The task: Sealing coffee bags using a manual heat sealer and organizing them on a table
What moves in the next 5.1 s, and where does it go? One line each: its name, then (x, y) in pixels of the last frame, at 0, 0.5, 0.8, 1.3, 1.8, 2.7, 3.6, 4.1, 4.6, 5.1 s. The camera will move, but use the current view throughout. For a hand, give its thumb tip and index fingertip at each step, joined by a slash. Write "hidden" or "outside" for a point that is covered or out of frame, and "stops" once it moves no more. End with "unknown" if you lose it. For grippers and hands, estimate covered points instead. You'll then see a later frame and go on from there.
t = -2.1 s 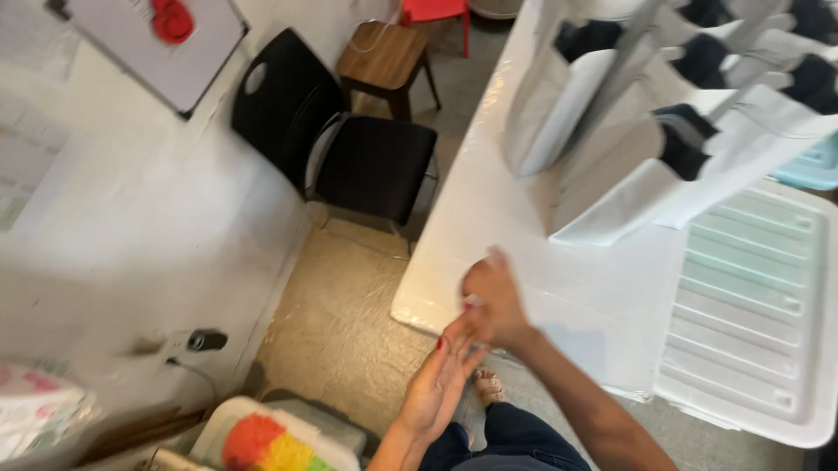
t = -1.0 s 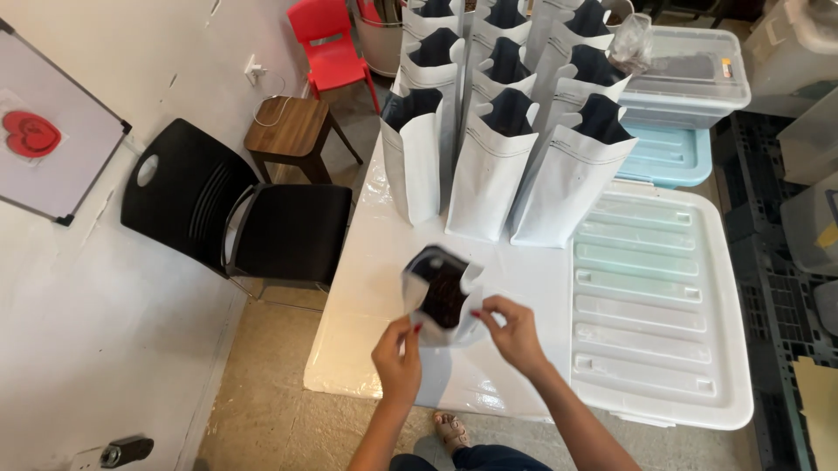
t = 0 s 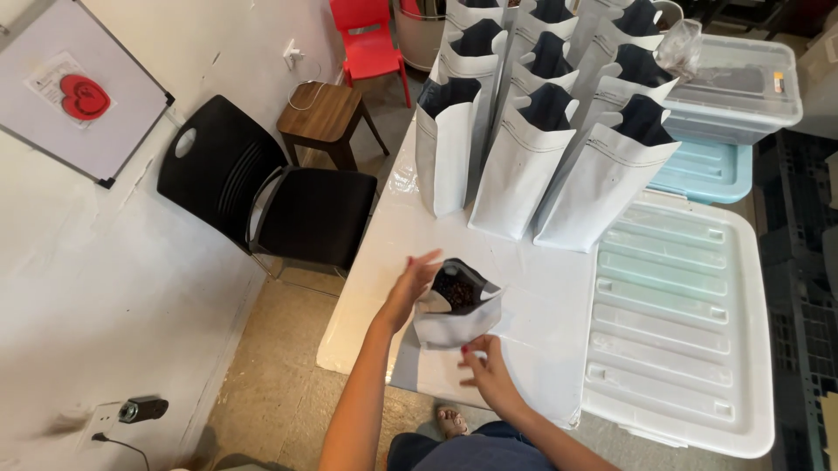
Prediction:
white coffee bag: (457, 307) (465, 307) (466, 305) (460, 305) (465, 298) (461, 297) (483, 313) (478, 319) (473, 329) (342, 361)
left hand: (413, 256)/(441, 251) (448, 328)/(418, 301) (439, 314)/(434, 316) (426, 310)/(413, 324) (450, 289)/(452, 292) (439, 302)/(441, 292) (440, 330)/(452, 313) (431, 324)/(432, 327) (453, 329)/(450, 331) (325, 341)/(330, 362)
right hand: (468, 351)/(474, 348) (515, 240)/(511, 237) (477, 349)/(487, 318) (490, 294)/(490, 300) (468, 285)/(478, 289) (476, 302)/(496, 257) (500, 291)/(490, 289) (495, 300)/(486, 297) (488, 308)/(479, 305) (356, 314)/(365, 322)

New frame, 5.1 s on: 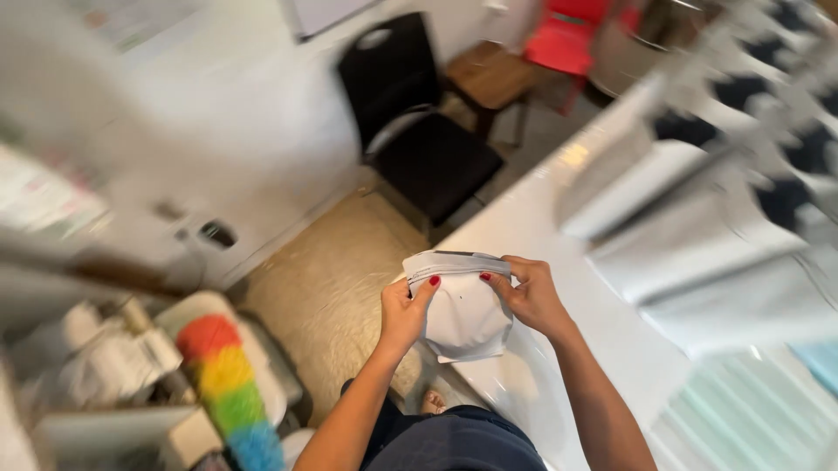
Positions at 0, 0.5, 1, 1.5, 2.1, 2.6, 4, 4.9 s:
white coffee bag: (461, 306) (63, 334) outside outside outside outside outside outside
left hand: (434, 279)/(429, 298) (17, 324)/(27, 335) outside outside outside outside outside outside
right hand: (484, 274)/(488, 286) (60, 290)/(86, 298) outside outside outside outside outside outside

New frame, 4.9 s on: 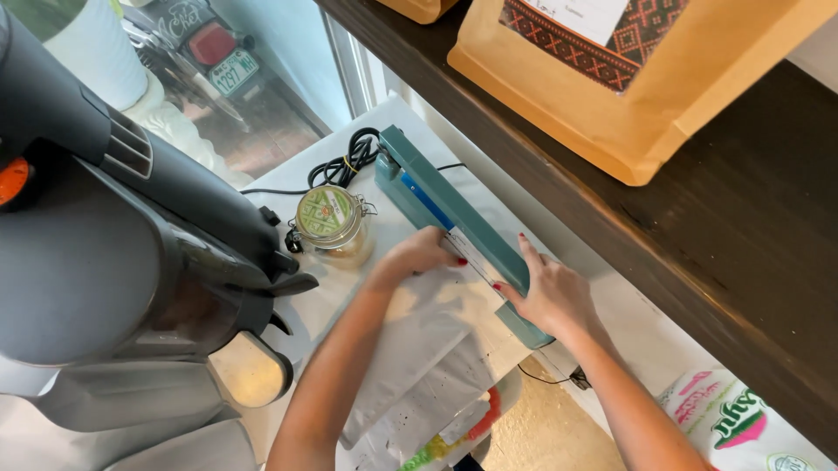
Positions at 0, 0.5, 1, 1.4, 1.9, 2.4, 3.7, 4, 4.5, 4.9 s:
white coffee bag: (416, 324) (422, 325) (415, 329) (375, 382) outside (419, 439) (429, 318) (429, 314) (424, 319) (426, 321)
teal heat sealer with lever arm: (461, 225) (465, 224) (478, 220) (484, 226) (484, 226) (484, 226) (484, 226) (484, 226) (466, 224) (468, 226)
left hand: (463, 263)/(456, 251) (467, 265)/(457, 242) (454, 286)/(449, 263) (352, 337)/(333, 335) (383, 449)/(330, 410) (390, 408)/(381, 439) (455, 237)/(444, 242) (455, 238)/(450, 242) stops
right hand: (500, 285)/(524, 239) (502, 290)/(520, 244) (560, 262)/(580, 238) (370, 441)/(392, 392) (424, 470)/outside (444, 430)/outside (622, 298)/(607, 286) (591, 230)/(577, 218) (500, 266)/(507, 229) (498, 241)/(508, 208)

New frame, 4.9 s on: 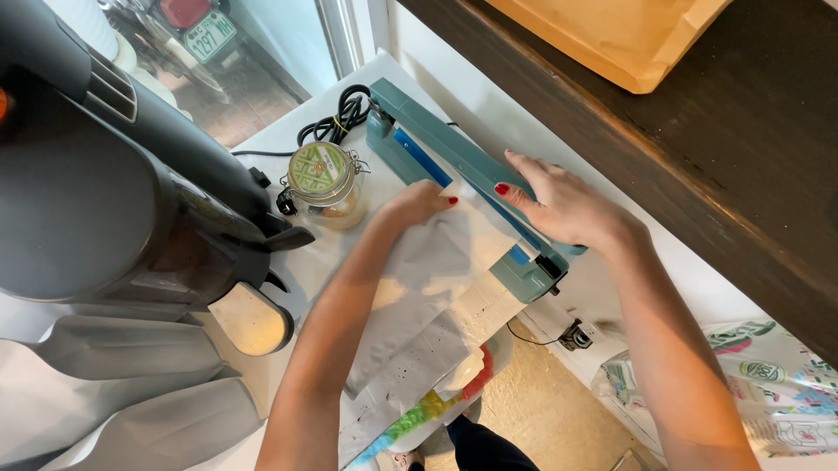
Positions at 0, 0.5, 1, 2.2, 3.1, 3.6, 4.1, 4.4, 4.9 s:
white coffee bag: (422, 281) (420, 284) (414, 287) outside outside outside outside outside outside
teal heat sealer with lever arm: (465, 177) (462, 181) (459, 184) (482, 178) stops
left hand: (453, 200)/(446, 205) (457, 201)/(448, 206) (460, 205)/(455, 209) (362, 328)/(358, 353) outside outside outside outside outside
right hand: (498, 182)/(505, 155) (495, 219)/(503, 186) (485, 233)/(514, 186) (508, 337)/(503, 304) outside outside outside/(348, 444) outside/(365, 451) (404, 364)/(405, 385)

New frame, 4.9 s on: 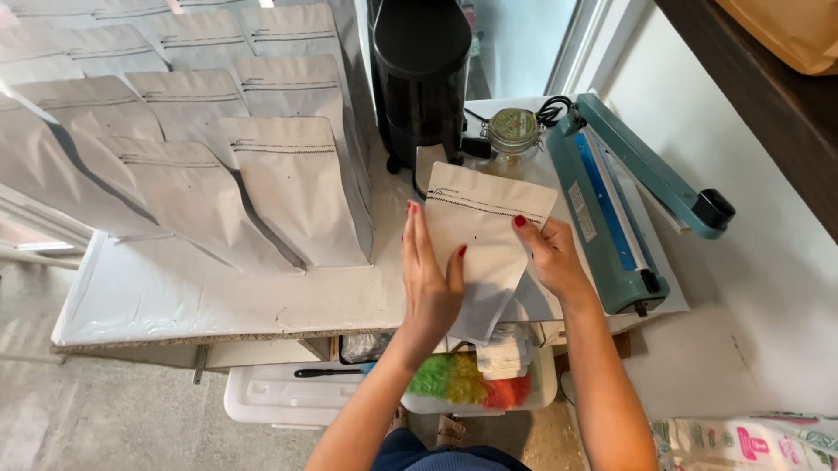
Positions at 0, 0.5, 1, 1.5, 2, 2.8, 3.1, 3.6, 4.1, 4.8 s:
white coffee bag: (478, 249) (477, 249) (303, 312) outside outside (51, 209) (48, 213) (34, 240) (34, 240) hidden
left hand: (462, 243)/(422, 205) (450, 225)/(444, 220) (292, 287)/(299, 275) outside (79, 271)/outside (94, 286)/(62, 252) (101, 286)/(75, 265) (93, 319)/(61, 301) (299, 359)/(315, 355) outside
right hand: (522, 221)/(511, 239) (514, 217)/(512, 233) (355, 263)/(376, 268) (1, 217)/(43, 232) (25, 210)/(67, 182) (103, 281)/(134, 244) (102, 283)/(137, 245) (143, 296)/(157, 288) (296, 375)/(284, 354) outside

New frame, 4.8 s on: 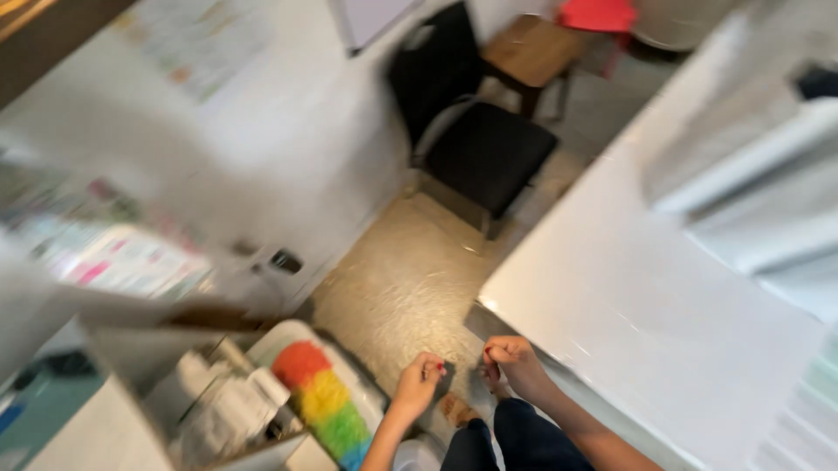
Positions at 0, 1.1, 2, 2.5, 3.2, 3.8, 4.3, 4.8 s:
white coffee bag: (779, 216) (819, 339) (732, 384) (718, 373) (753, 385) (779, 412) (631, 422) outside
left hand: (436, 369)/(445, 368) (773, 363)/(734, 309) (670, 359)/(671, 342) (732, 398)/(671, 350) (724, 379)/(721, 386) (785, 407)/(772, 393) (604, 397)/(586, 376) outside
right hand: (492, 357)/(491, 372) (816, 365)/(815, 383) (802, 403)/(814, 395) (762, 362)/(755, 343) (779, 415)/(775, 410) (809, 414)/(816, 414) (680, 402)/(652, 397) outside

